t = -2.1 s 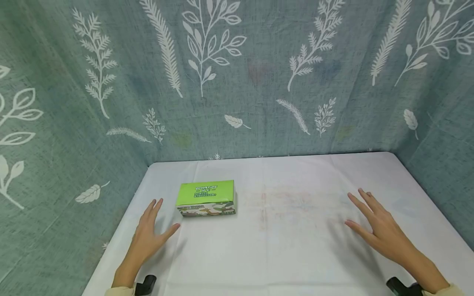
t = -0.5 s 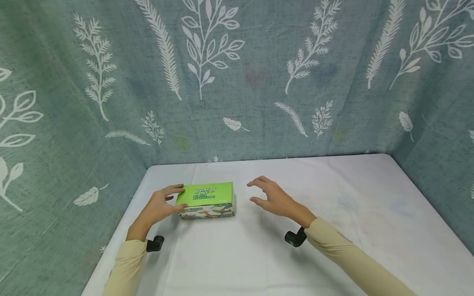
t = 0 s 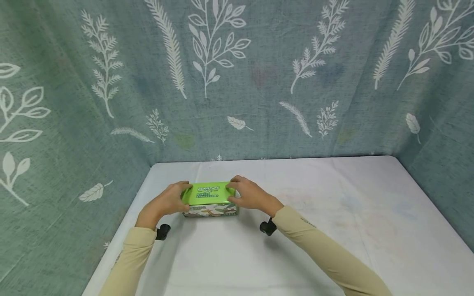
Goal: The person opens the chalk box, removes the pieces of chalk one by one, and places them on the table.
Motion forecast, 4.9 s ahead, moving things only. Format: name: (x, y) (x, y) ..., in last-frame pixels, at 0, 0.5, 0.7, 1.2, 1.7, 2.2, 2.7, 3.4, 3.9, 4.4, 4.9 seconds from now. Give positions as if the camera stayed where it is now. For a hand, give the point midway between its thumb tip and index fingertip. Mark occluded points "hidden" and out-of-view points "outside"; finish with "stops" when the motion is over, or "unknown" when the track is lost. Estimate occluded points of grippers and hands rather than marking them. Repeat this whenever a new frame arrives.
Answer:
left hand: (182, 195) (184, 195) (182, 195) (179, 195) (183, 194) (184, 192) (183, 192) (179, 190) (185, 187) (169, 183) (186, 190)
right hand: (218, 193) (217, 199) (217, 199) (220, 194) (221, 195) (220, 196) (218, 195) (221, 190) (217, 188) (215, 188) (221, 182)

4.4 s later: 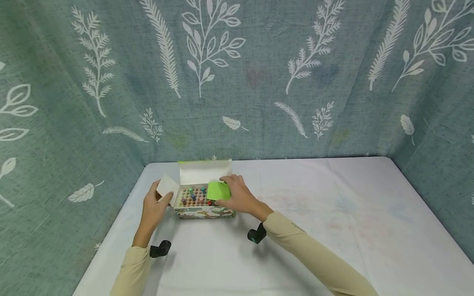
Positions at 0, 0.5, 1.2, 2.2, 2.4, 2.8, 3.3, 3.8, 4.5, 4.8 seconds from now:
green chalk stick: hidden hidden (222, 206) (219, 202) (219, 202) (220, 202) (220, 201) (220, 200) (221, 196) (223, 189)
left hand: (162, 184) (180, 191) (175, 196) stops
right hand: (209, 189) (215, 182) (231, 193) (208, 202) (208, 201) (207, 202) (208, 202) (205, 199) (207, 191) (212, 186)

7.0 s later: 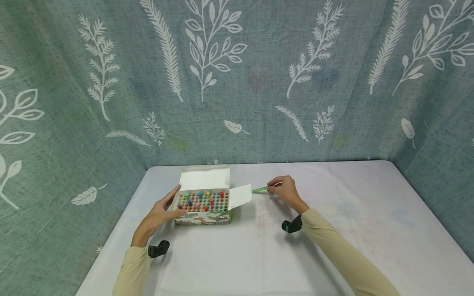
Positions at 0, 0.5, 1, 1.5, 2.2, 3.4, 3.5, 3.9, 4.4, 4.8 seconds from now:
right hand: (259, 186) (260, 190) (261, 189) (259, 183) (240, 176) (211, 189) (209, 190) (209, 195) (214, 195) (212, 198)

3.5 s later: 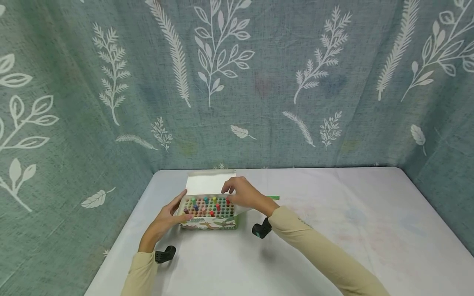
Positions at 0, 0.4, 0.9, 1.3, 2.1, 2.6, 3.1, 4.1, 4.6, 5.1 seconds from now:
red chalk stick: (228, 201) (228, 199) hidden hidden hidden hidden (226, 199) (229, 195) (239, 183) (246, 181)
right hand: (216, 195) (216, 199) (221, 199) (219, 202) (221, 197) (219, 197) (221, 195) (221, 188) (231, 179) (242, 177)

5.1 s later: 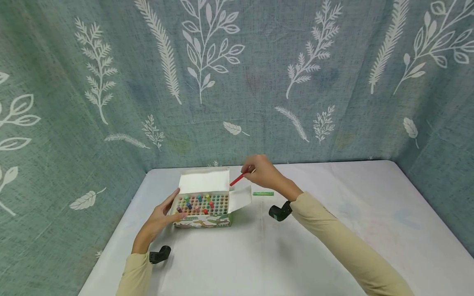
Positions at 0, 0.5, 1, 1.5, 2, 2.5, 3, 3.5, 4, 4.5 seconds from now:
red chalk stick: (238, 178) (249, 177) (258, 180) (263, 185) (262, 191) (262, 196) (261, 199) stops
right hand: (235, 175) (248, 174) (259, 177) (264, 182) (262, 188) (261, 195) (260, 197) (261, 198) (260, 194) (248, 185)

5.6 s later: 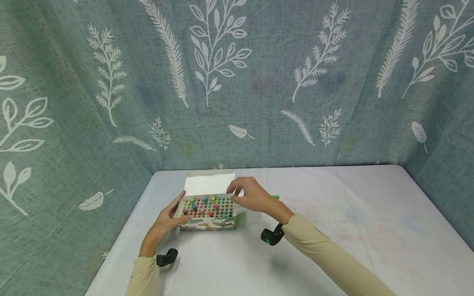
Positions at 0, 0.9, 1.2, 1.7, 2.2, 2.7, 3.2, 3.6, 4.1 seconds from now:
pinkish-red chalk stick: (217, 207) (216, 208) (216, 207) (216, 206) (216, 204) (220, 198) (230, 193) (239, 191) (253, 190)
right hand: (220, 197) (205, 208) (209, 209) (211, 204) (206, 202) (212, 193) (223, 188) (235, 185) (251, 185)

